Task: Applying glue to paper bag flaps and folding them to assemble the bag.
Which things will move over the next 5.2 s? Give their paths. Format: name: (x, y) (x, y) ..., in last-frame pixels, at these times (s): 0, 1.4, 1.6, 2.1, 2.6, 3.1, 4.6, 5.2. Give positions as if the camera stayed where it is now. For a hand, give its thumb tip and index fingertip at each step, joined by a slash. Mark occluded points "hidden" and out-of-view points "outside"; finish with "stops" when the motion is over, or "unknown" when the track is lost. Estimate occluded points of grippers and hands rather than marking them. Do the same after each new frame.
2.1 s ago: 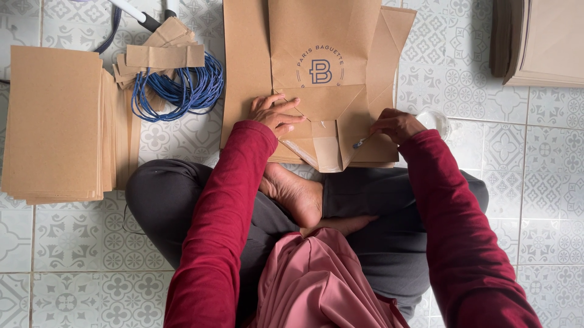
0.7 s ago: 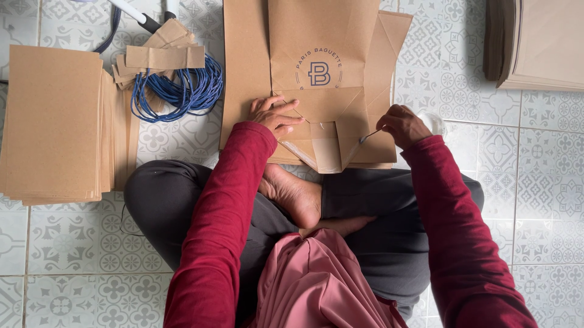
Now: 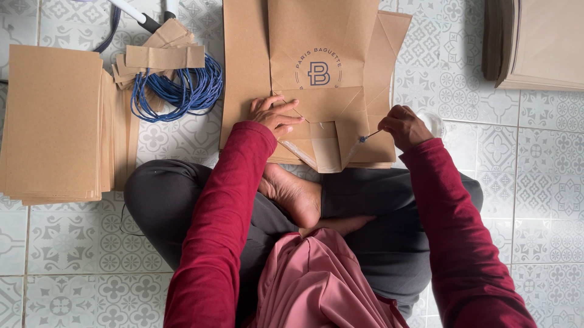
thin glue brush: (371, 135) (368, 139) (356, 154) (370, 135) (359, 144) (350, 152) (334, 165) (377, 138)
right hand: (381, 127)/(382, 128) (377, 132)/(377, 134) (363, 145)/(364, 148) (380, 128)/(379, 130) (367, 135)/(367, 138) (355, 143)/(356, 146) (345, 163)/(345, 165) (391, 140)/(388, 136)

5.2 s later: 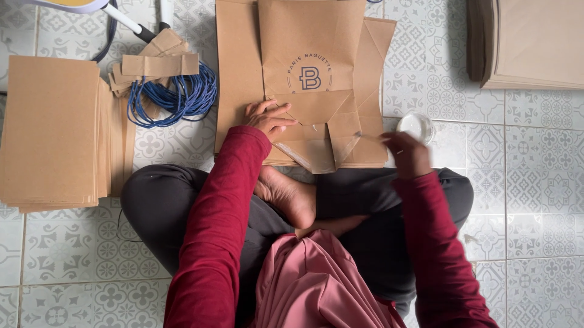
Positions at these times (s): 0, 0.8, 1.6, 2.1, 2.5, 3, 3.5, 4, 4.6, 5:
thin glue brush: (370, 138) (424, 138) (423, 142) stops
left hand: (282, 125)/(295, 122) (297, 127)/(294, 119) (291, 164)/(300, 123) (294, 166)/(292, 138) (295, 165)/(288, 138) (295, 166)/(285, 139) (290, 157)/(280, 138) (293, 154)/(278, 141) (293, 147)/(278, 139) (289, 138)/(282, 125)
right hand: (383, 140)/(380, 136) (431, 142)/(430, 140) (345, 175)/(344, 136) (337, 162)/(338, 135) (348, 147)/(349, 135) (348, 142)/(358, 137) (349, 143)/(359, 137) (350, 141)/(361, 137) (347, 139)/(360, 135) (344, 134)/(356, 120)

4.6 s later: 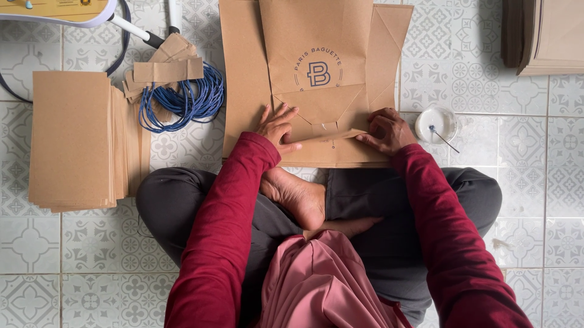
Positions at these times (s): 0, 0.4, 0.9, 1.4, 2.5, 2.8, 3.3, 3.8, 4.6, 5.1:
left hand: (301, 146)/(286, 138) (298, 136)/(291, 123) (296, 136)/(308, 114) (286, 137)/(300, 120) (297, 143)/(300, 122) (286, 160)/(283, 143) (296, 147)/(293, 129) (313, 139)/(304, 115) (314, 132)/(312, 107) (322, 134)/(315, 107)
right hand: (358, 137)/(372, 132) (354, 131)/(368, 117) (322, 145)/(320, 121) (307, 139)/(311, 112) (303, 134)/(308, 108) (304, 132)/(307, 106) (293, 142)/(308, 104) (316, 133)/(321, 107) (329, 134)/(334, 108) (326, 132)/(325, 106)

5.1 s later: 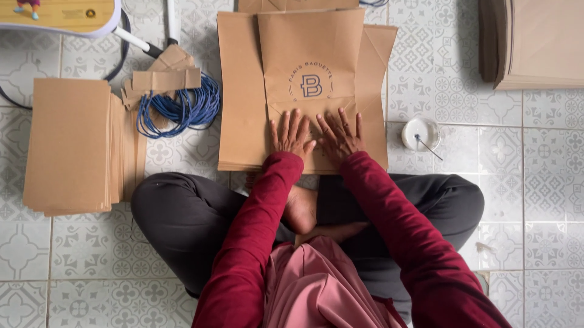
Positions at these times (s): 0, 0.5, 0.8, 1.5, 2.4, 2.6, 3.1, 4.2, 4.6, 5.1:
left hand: (314, 142)/(307, 117) (308, 140)/(306, 116) (305, 139)/(306, 115) (299, 138)/(302, 116) (306, 139)/(303, 116) (306, 138)/(303, 115) (300, 152)/(292, 129) (302, 135)/(299, 115) (288, 157)/(286, 135) (284, 151)/(280, 129)
right hand: (318, 140)/(317, 116) (350, 165)/(356, 139) (315, 164)/(323, 140) (315, 148)/(327, 126) (322, 121)/(337, 101) (321, 113)/(337, 94) (302, 125)/(308, 104) stops

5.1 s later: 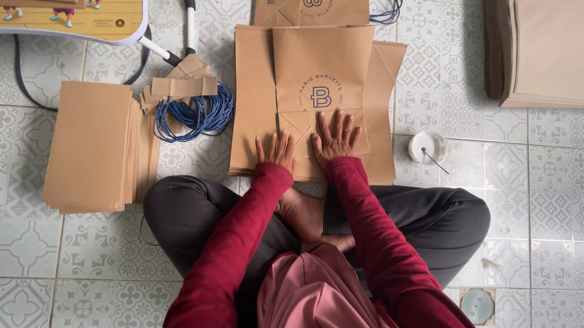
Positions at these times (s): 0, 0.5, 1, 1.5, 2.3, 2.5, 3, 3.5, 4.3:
left hand: (294, 160)/(291, 138) (300, 144)/(295, 128) (301, 145)/(297, 129) (291, 137)/(282, 119) (317, 146)/(312, 123) (318, 143)/(313, 121) (323, 145)/(321, 124) (323, 142)/(321, 122) (305, 155)/(305, 132)
right hand: (312, 136)/(320, 114) (312, 136)/(319, 115) (312, 136)/(319, 115) (312, 136)/(319, 114) (319, 134)/(330, 114) (319, 140)/(331, 120) (336, 125)/(347, 109) (325, 144)/(335, 127) (326, 143)/(336, 123)

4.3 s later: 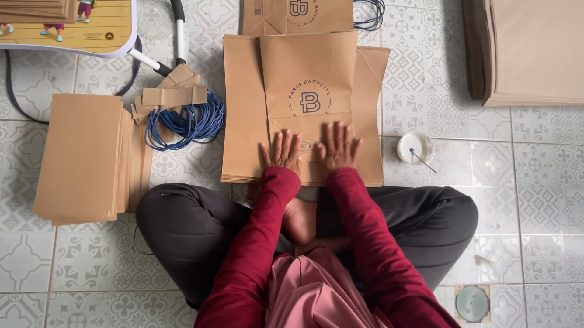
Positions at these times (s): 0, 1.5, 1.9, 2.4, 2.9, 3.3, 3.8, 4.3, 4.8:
brown Paris Baguette paper bag: (309, 101) (319, 143) (315, 137) (309, 134) (308, 135) (309, 121) (305, 117) stops
left hand: (299, 157)/(298, 135) (268, 166)/(258, 148) (284, 155)/(269, 144) (280, 162)/(274, 151) (288, 201)/(290, 168) (291, 182)/(289, 163) (163, 136)/(154, 131) (160, 126)/(149, 119) (165, 126)/(158, 120)
right hand: (319, 145)/(328, 125) (383, 176)/(390, 167) (316, 200)/(318, 200) (281, 222)/(272, 225) (342, 194)/(341, 174) (338, 182)/(339, 163) (258, 147)/(256, 136) (184, 122)/(200, 113) (196, 111)/(203, 110)

